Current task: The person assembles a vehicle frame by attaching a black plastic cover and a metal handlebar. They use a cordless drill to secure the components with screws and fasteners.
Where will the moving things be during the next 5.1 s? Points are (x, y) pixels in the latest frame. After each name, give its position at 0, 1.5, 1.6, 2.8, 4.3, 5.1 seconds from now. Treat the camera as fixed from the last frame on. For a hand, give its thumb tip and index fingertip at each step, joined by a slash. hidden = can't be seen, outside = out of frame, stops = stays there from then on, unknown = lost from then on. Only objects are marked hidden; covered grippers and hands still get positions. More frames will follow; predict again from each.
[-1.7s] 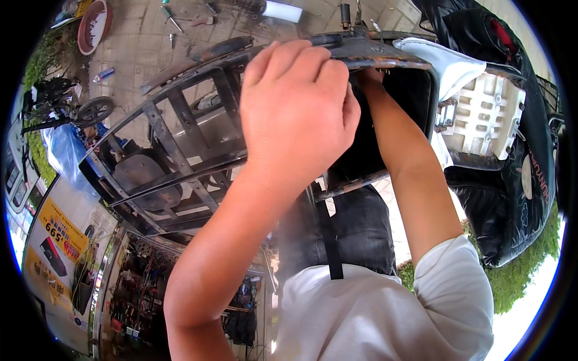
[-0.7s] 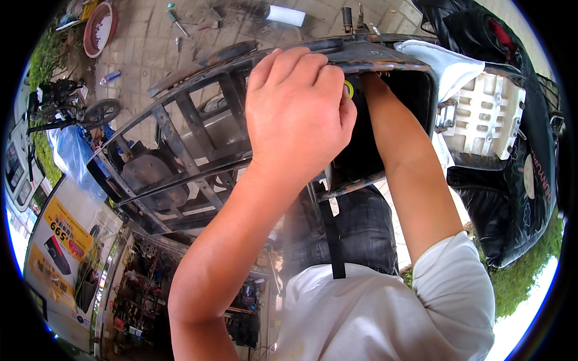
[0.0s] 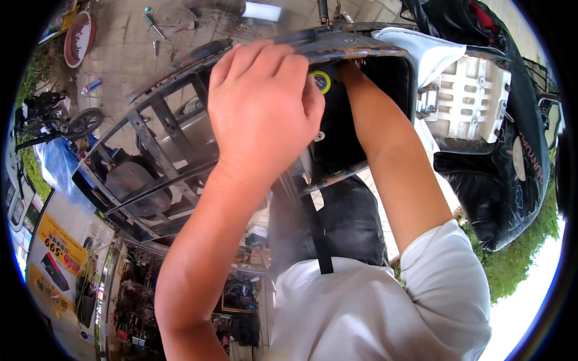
left hand: (302, 81)/(302, 66) (281, 85)/(285, 75) (283, 85)/(286, 75) (284, 87)/(291, 78) (290, 85)/(294, 75) (286, 85)/(288, 76)
right hand: (331, 43)/(332, 42) (317, 116)/(319, 117) (318, 115)/(320, 116) (324, 107)/(329, 108) (333, 104)/(340, 106) (320, 117)/(318, 119)

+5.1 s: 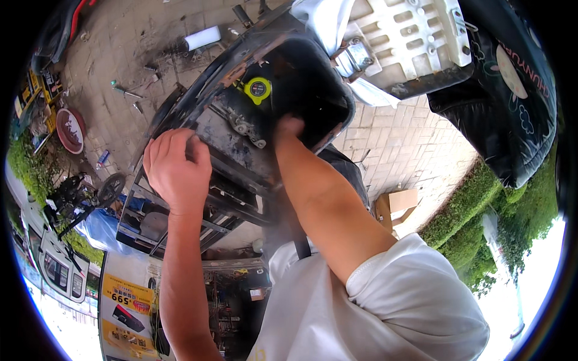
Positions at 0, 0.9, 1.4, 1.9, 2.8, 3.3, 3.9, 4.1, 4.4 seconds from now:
left hand: (192, 140)/(189, 133) (193, 140)/(191, 134) (193, 140)/(191, 134) (194, 141)/(192, 135) (200, 140)/(196, 135) (205, 136)/(198, 136) (206, 128)/(200, 128) (209, 129)/(209, 127) (212, 109)/(210, 103)
right hand: (288, 108)/(290, 109) (291, 93)/(296, 91) (294, 92)/(300, 88) (297, 95)/(303, 92) (301, 89)/(306, 87) (300, 88)/(305, 85) (298, 78)/(302, 74) (299, 70)/(301, 64) (283, 57)/(285, 50)

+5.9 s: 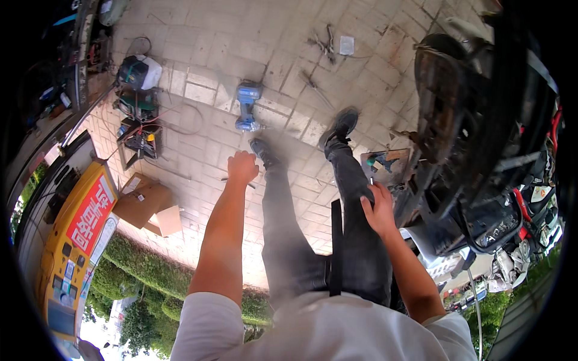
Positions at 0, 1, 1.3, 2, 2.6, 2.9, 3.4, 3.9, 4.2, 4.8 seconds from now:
blue cordless drill with long socket extension: (247, 110) (255, 138) (304, 233) (556, 139) (536, 90) hidden hidden hidden hidden hidden
left hand: (255, 165)/(252, 162) (279, 151)/(277, 143) (306, 125)/(320, 132) unknown
right hand: (365, 199)/(372, 186) (339, 200)/(346, 189) (304, 248)/(336, 181) (542, 125)/(540, 142) (524, 75)/(524, 107) unknown

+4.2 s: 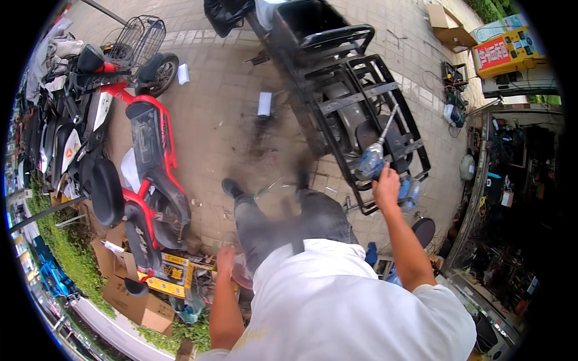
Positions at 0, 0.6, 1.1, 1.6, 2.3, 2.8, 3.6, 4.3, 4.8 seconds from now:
small metal bolt: hidden hidden (266, 146) (266, 155) (266, 171) (280, 140) (302, 66) (304, 71) (303, 63)
small metal fasteners: hidden hidden (238, 130) (244, 121) hidden hidden hidden (239, 33) (281, 48)
left hand: (233, 246)/(234, 248) (210, 174)/(208, 176) (242, 130)/(237, 129) (245, 124)/(243, 124) (249, 121)/(245, 124) (195, 180)/(195, 183) (160, 145)/(160, 144) (238, 34)/(239, 34) (295, 44)/(291, 51)
right hand: (375, 183)/(389, 164) (273, 169)/(277, 167) (266, 142)/(269, 146) (261, 147)/(262, 148) (268, 172)/(268, 169) (277, 144)/(281, 143) (299, 68)/(303, 69) (302, 70)/(306, 73) (300, 59)/(304, 63)

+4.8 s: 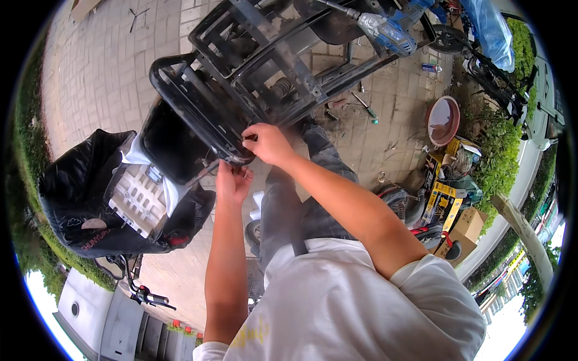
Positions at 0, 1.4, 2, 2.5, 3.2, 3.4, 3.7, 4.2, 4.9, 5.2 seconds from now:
small metal fasteners: (238, 170) hidden hidden hidden hidden hidden hidden hidden hidden (189, 74)
left hand: (224, 155)/(236, 156) (243, 137)/(257, 146) (243, 137)/(255, 146) (242, 136)/(255, 146) (241, 136)/(255, 145) (243, 155)/(257, 153) (246, 183)/(251, 170) (216, 194)/(225, 189) (197, 98)/(211, 105) (178, 87)/(161, 91)
right hand: (246, 144)/(246, 135) (260, 129)/(262, 135) (260, 126)/(265, 132) (253, 128)/(259, 136) (255, 125)/(264, 132) (258, 125)/(265, 132) (264, 123)/(265, 128) (261, 127)/(266, 132) (214, 104)/(211, 94) (189, 78)/(190, 72)

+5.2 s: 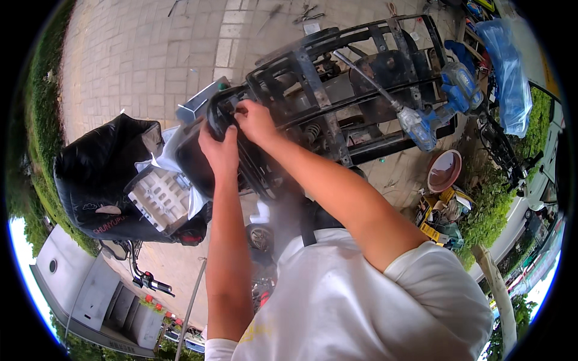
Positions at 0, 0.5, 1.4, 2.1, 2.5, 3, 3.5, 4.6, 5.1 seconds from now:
small metal fasteners: (238, 109) (235, 105) (228, 104) (229, 104) (231, 107) (230, 106) hidden hidden hidden
left hand: (230, 125)/(210, 120) (224, 124)/(220, 113) (210, 99)/(214, 98) (208, 115)/(215, 115) (197, 121)/(216, 121) (225, 129)/(224, 126) stops
right hand: (238, 114)/(240, 107) (235, 109)/(235, 103) (227, 109)/(229, 106) (229, 109)/(230, 103) (232, 110)/(231, 104) (229, 110)/(230, 103) (228, 111)/(227, 106) (225, 104)/(233, 113) (228, 105)/(235, 109)

